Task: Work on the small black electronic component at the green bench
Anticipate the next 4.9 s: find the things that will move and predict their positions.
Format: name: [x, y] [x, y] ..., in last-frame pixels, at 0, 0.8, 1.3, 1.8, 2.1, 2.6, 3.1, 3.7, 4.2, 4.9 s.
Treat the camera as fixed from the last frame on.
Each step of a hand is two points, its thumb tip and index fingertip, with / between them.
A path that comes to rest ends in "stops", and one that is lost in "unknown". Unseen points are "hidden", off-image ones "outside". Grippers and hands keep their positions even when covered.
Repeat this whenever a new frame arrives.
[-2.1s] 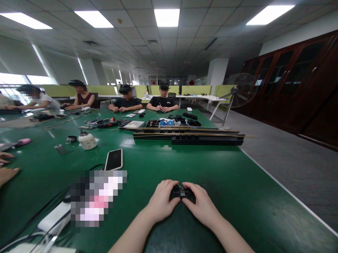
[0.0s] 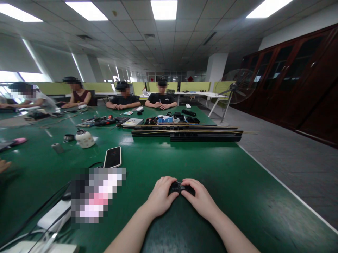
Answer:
small gray metal component: [183, 187] [189, 177] [194, 173] [196, 171] [196, 171] [195, 171] [192, 174] [183, 182] [182, 189] [180, 186]
right hand: [183, 191]/[181, 187] [189, 179]/[189, 174] [195, 174]/[195, 170] [197, 172]/[197, 170] [197, 172]/[197, 169] [196, 173]/[197, 170] [192, 176]/[193, 172] [184, 186]/[183, 180] [183, 194]/[179, 187] [184, 194]/[180, 181]

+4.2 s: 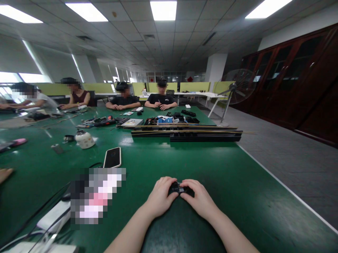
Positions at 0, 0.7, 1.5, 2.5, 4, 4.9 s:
small gray metal component: [181, 189] [180, 186] [180, 186] [180, 186] [181, 189] [188, 178]
right hand: [183, 194]/[179, 187] [184, 194]/[180, 182] [184, 192]/[181, 182] [184, 191]/[181, 182] [183, 194]/[181, 188] [188, 181]/[190, 178]

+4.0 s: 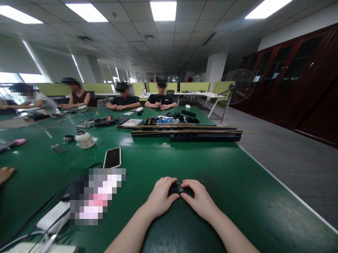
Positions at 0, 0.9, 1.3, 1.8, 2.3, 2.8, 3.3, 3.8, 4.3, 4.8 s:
small gray metal component: [181, 189] [188, 178] [189, 177] [192, 174] [193, 173] [192, 174] [190, 176] [183, 183] [181, 188] [180, 189]
right hand: [183, 194]/[180, 189] [188, 181]/[189, 178] [189, 179]/[189, 175] [192, 175]/[193, 172] [193, 175]/[194, 172] [193, 175]/[194, 172] [190, 177]/[191, 174] [185, 187]/[183, 181] [184, 196]/[179, 184] [184, 193]/[181, 182]

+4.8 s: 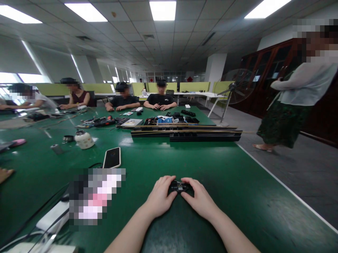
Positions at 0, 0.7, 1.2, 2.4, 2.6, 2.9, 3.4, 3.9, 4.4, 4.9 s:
small gray metal component: [180, 188] [180, 188] [180, 188] [181, 189] [181, 190] [182, 188] [184, 182] [187, 178] [189, 175] [191, 175]
right hand: [184, 193]/[181, 181] [183, 194]/[180, 182] [183, 194]/[180, 182] [182, 194]/[179, 189] [182, 194]/[180, 189] [183, 191]/[180, 187] [185, 185]/[184, 181] [187, 180]/[187, 175] [190, 177]/[189, 173] [192, 174]/[191, 172]

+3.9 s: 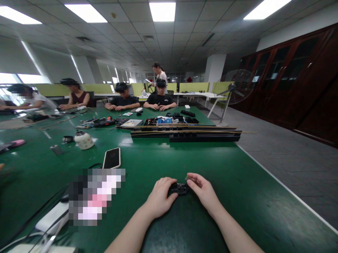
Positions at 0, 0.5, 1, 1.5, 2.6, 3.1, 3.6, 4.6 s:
small gray metal component: [187, 178] [189, 176] [191, 175] [192, 173] [188, 177] [181, 189] stops
left hand: [175, 194]/[178, 183] [175, 195]/[178, 183] [175, 194]/[178, 182] [175, 194]/[178, 183] [175, 194]/[178, 182] [175, 194]/[178, 183] [174, 194]/[178, 183] [157, 171]/[162, 173]
right hand: [187, 180]/[187, 175] [190, 177]/[189, 173] [192, 174]/[191, 172] [194, 173]/[193, 171] [188, 179]/[188, 174] [182, 194]/[179, 188] [182, 195]/[179, 190] [182, 195]/[179, 186]

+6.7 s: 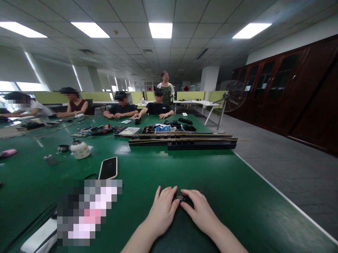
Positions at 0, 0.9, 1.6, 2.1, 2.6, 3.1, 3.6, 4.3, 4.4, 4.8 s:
small gray metal component: hidden [179, 205] [181, 198] [185, 189] [189, 186] [191, 183] [193, 182] [193, 182] [192, 182] [185, 189]
left hand: [177, 201]/[179, 189] [174, 209]/[176, 196] stops
right hand: [182, 203]/[180, 193] [181, 209]/[178, 204] [182, 201]/[181, 196] [185, 191]/[185, 187] [191, 186]/[189, 183] [193, 184]/[190, 181] [195, 183]/[194, 179] [194, 183]/[193, 180] [194, 183]/[193, 180] [186, 191]/[185, 186]

